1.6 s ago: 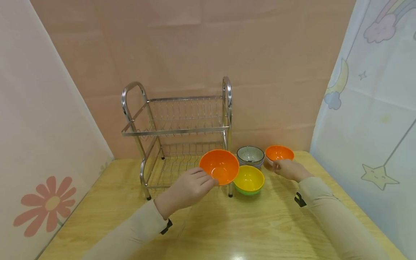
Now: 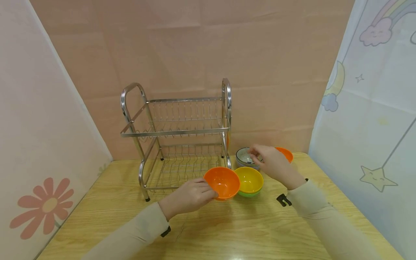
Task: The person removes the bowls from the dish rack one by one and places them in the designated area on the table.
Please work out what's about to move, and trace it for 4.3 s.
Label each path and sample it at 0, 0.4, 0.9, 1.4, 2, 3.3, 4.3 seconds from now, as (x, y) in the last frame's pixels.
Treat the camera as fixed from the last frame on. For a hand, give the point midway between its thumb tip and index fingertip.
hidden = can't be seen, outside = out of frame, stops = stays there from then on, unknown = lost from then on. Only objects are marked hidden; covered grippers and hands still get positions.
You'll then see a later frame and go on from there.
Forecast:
left hand: (220, 203) (220, 201) (219, 199) (219, 199) (221, 199) (217, 195) (206, 215)
right hand: (253, 157) (229, 190) (222, 203) (224, 203) (226, 201) (228, 201) (231, 200)

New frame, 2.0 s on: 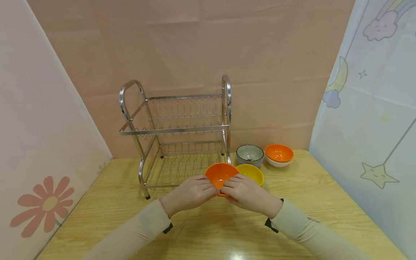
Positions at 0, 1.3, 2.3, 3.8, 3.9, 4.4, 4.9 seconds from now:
orange plastic bowl: (222, 179) (223, 180) (225, 179) (281, 174) stops
left hand: (221, 197) (216, 193) (206, 213) stops
right hand: (226, 198) (228, 199) (231, 198) (283, 180) (283, 181) (275, 179) (273, 178)

